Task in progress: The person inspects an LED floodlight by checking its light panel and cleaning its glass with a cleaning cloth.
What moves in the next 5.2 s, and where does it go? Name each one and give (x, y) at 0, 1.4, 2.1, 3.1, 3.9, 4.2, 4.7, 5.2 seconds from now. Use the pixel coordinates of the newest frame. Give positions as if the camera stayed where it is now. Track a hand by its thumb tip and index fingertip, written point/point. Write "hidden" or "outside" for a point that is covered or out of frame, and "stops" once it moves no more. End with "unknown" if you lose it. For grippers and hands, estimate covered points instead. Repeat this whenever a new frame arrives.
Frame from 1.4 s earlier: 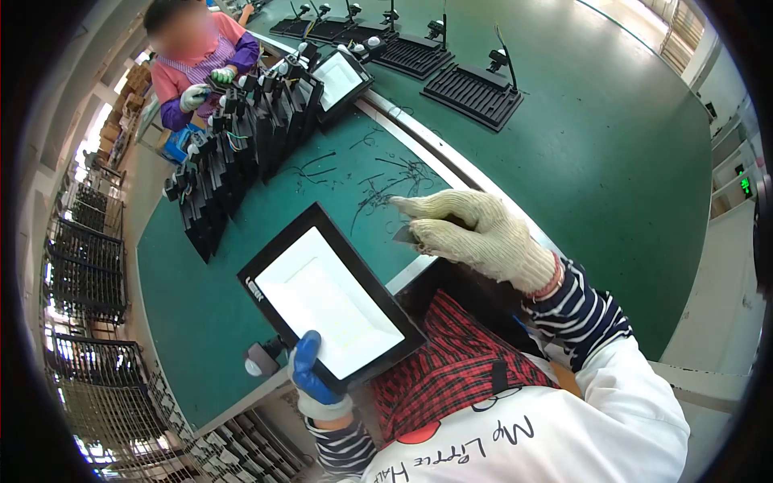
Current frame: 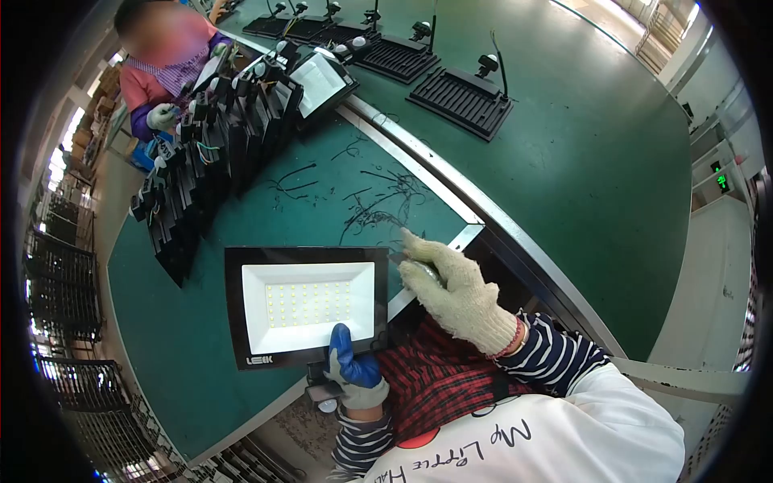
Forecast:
black LED floodlight with motion sensor: (308, 305) (318, 293) (329, 285) (386, 320) (384, 365) (353, 313) (387, 330) (393, 372)
small metal scraper blade: (400, 257) (402, 264) (379, 268) (373, 262) (424, 265) (438, 266) (387, 288) (416, 300)
left hand: (341, 333)/(327, 306) (334, 330)/(333, 303) (351, 338)/(352, 320) (371, 354)/(364, 324) (265, 383)/(320, 330) (343, 359)/(340, 331) (391, 362)/(354, 338) (374, 381)/(360, 339)
right hand: (407, 272)/(405, 243) (394, 275)/(387, 239) (382, 277)/(378, 240) (381, 277)/(363, 241) (444, 302)/(420, 268) (428, 286)/(427, 249) (404, 307)/(402, 265) (429, 301)/(408, 271)

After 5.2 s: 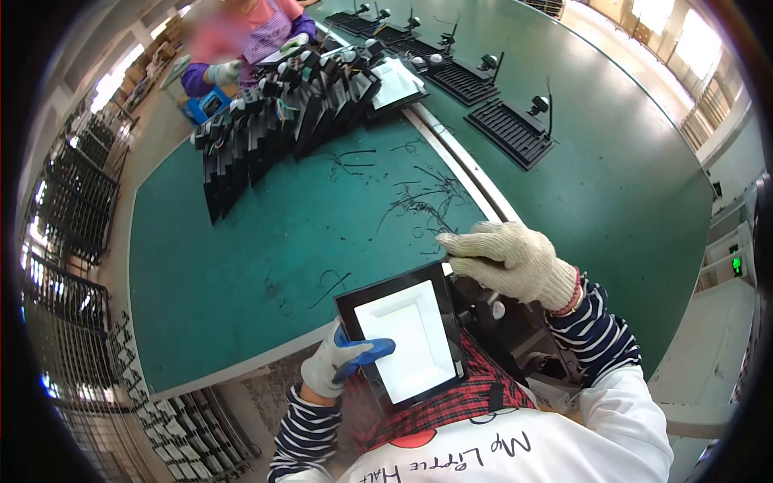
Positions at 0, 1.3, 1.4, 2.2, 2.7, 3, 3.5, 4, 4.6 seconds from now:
black LED floodlight with motion sensor: (403, 339) (435, 380) (430, 374) (386, 301) (367, 281) (357, 287) (366, 297) (363, 267) (320, 258)
small metal scraper blade: (447, 267) hidden hidden hidden hidden hidden hidden hidden (374, 240)
left hand: (384, 342)/(381, 303) (436, 360)/(435, 343) (430, 366)/(436, 339) (350, 326)/(320, 293) (337, 309)/(324, 284) (345, 305)/(333, 274) (347, 305)/(328, 274) (320, 291)/(324, 275) (301, 295)/(294, 280)
right hand: (458, 268)/(446, 242) (423, 341)/(391, 333) (427, 326)/(396, 297) (443, 230)/(446, 197) (425, 235)/(419, 217) (363, 237)/(348, 219) (300, 286)/(292, 259) (349, 290)/(335, 285) (389, 249)/(380, 224)

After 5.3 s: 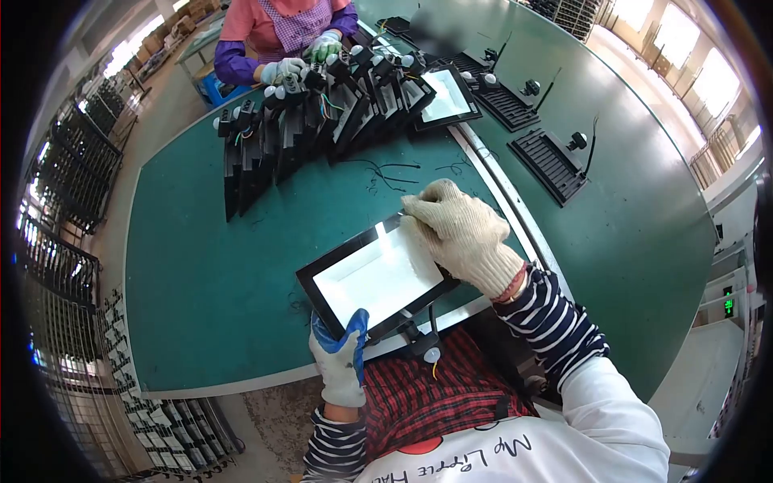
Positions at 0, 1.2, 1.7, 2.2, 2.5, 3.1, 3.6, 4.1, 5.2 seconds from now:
black LED floodlight with motion sensor: (377, 279) (371, 278) (365, 280) (363, 265) (368, 273) (366, 272) (364, 274) (370, 274) (363, 279)
small metal scraper blade: (403, 215) (425, 272) hidden hidden hidden (435, 282) (415, 252) hidden hidden
left hand: (359, 322)/(332, 297) (362, 319)/(338, 296) (360, 318)/(336, 295) (337, 321)/(322, 302) (328, 317)/(317, 299) (338, 318)/(313, 297) (327, 318)/(311, 301) (331, 314)/(313, 306) (350, 314)/(331, 293)
right hand: (414, 233)/(419, 218) (436, 284)/(429, 264) (412, 283)/(420, 239) (472, 245)/(464, 252) (503, 239)/(487, 249) (435, 293)/(437, 269) (428, 273)/(422, 252) (420, 323)/(410, 301) (368, 278)/(358, 253)

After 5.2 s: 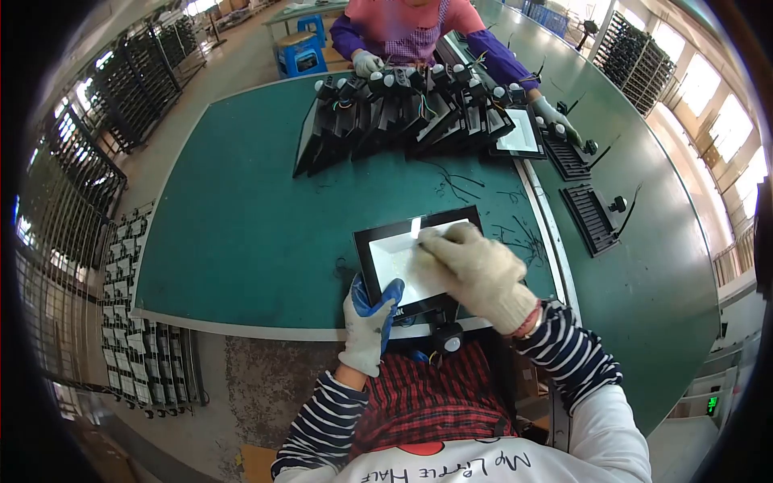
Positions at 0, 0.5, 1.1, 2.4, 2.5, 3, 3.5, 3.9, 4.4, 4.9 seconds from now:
black LED floodlight with motion sensor: (417, 263) (415, 253) (556, 411) (476, 292) (481, 294) (494, 294) stops
left hand: (396, 291)/(382, 269) (376, 291)/(356, 270) (469, 453)/(496, 443) (405, 269)/(434, 261) (400, 267)/(435, 258) (504, 274)/(513, 246) (510, 279)/(513, 256) (534, 275)/(532, 247) (519, 287)/(528, 259) (521, 284)/(525, 256)
right hand: (432, 258)/(428, 235) (504, 242)/(497, 235) (475, 310)/(465, 330) (522, 260)/(524, 238) (532, 258)/(531, 241) (524, 250)/(524, 230) (528, 260)/(529, 243) (554, 245)/(554, 239) (551, 252)/(547, 263) (560, 257)/(556, 255)

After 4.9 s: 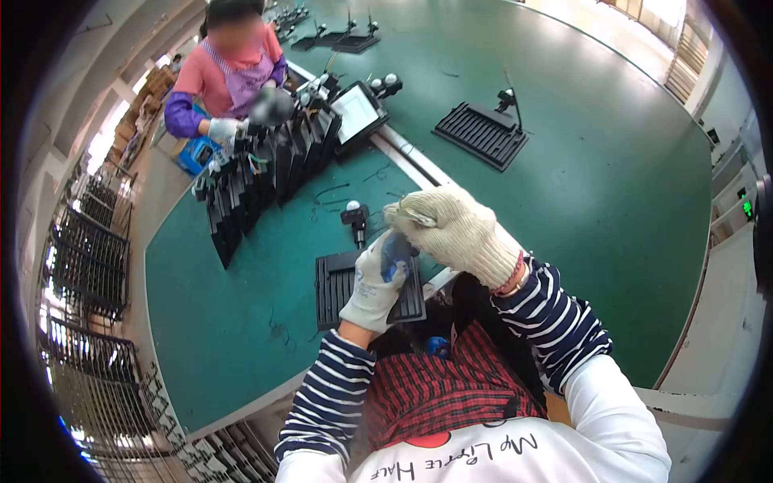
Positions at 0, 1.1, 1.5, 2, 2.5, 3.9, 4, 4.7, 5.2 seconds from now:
black LED floodlight with motion sensor: (366, 290) (379, 292) (486, 242) (559, 194) (460, 115) (449, 112) stops
black LED floodlight with motion sensor: (223, 231) (223, 231) (223, 231) (223, 231) (223, 231) (326, 383) (345, 367) (380, 326) (379, 329)
small metal scraper blade: hidden hidden hidden hidden hidden hidden hidden (440, 274) (429, 308)
left hand: (407, 260)/(398, 231) (371, 223)/(358, 200) (333, 324)/(296, 276) (358, 397)/(356, 387) (304, 442)/(321, 423) (225, 370)/(187, 360) (238, 363)/(216, 348) (378, 375)/(389, 358) (400, 383)/(384, 355)
right hand: (397, 226)/(401, 222) (407, 306)/(430, 268) (544, 249)/(551, 231) (592, 205)/(603, 211) (478, 120)/(483, 138) (394, 435)/(355, 348) (370, 477)/(336, 404) (451, 281)/(452, 266) (437, 318)/(436, 294)

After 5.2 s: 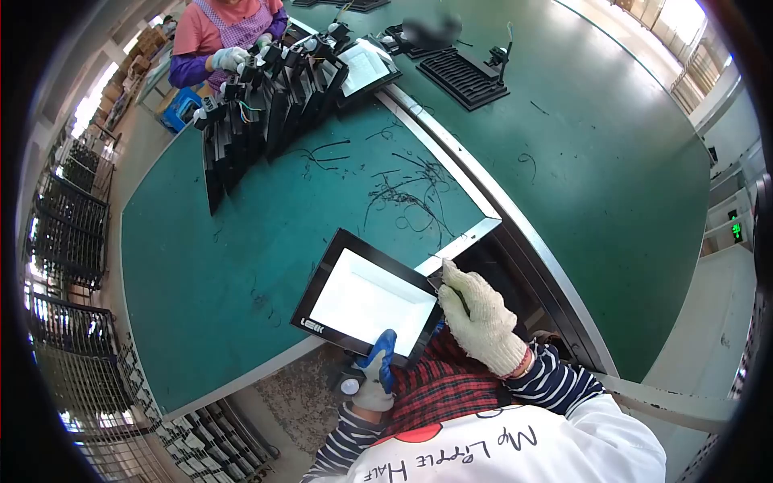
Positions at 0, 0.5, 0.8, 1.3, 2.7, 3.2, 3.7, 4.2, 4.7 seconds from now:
black LED floodlight with motion sensor: (370, 302) (368, 301) (369, 294) (360, 347) (266, 283) (321, 315) (307, 284) (313, 291) (316, 297)
small metal scraper blade: (436, 284) (388, 258) (348, 229) (387, 265) hidden (373, 231) (400, 253) (418, 268) (423, 280)
left hand: (395, 364)/(379, 332) (386, 351)/(385, 328) (374, 354)/(371, 329) (332, 387)/(333, 336) (245, 334)/(260, 290) (289, 347)/(336, 323) (278, 324)/(315, 298) (326, 348)/(328, 322) (335, 362)/(345, 332)
right hand: (445, 296)/(445, 268) (400, 265)/(397, 236) (360, 235)/(356, 213) (397, 262)/(383, 244) (429, 389)/(408, 373) (399, 225)/(376, 210) (439, 408)/(410, 395) (427, 287)/(429, 246) (435, 287)/(429, 253)

